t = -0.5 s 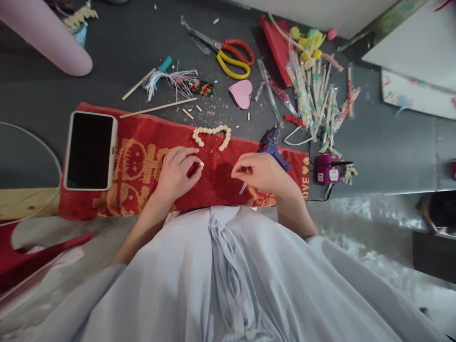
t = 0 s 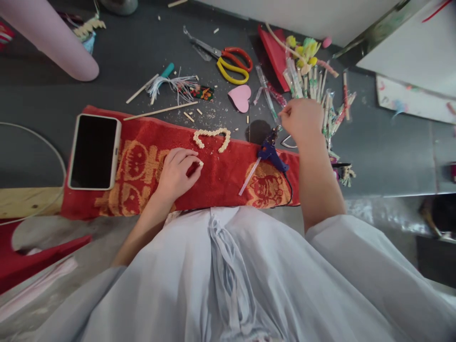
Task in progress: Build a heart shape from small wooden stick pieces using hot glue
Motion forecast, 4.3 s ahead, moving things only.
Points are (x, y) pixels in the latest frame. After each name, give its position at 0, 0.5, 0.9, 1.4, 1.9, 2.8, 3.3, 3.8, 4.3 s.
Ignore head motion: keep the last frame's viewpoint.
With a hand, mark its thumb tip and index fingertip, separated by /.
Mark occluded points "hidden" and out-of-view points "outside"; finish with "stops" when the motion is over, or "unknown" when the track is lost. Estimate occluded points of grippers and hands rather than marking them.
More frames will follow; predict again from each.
small wooden stick piece: (201, 163) (201, 163) (204, 160) (203, 154) stops
left hand: (199, 165)/(199, 164) (199, 164)/(199, 163) (202, 162)/(201, 162) (202, 157)/(201, 157) stops

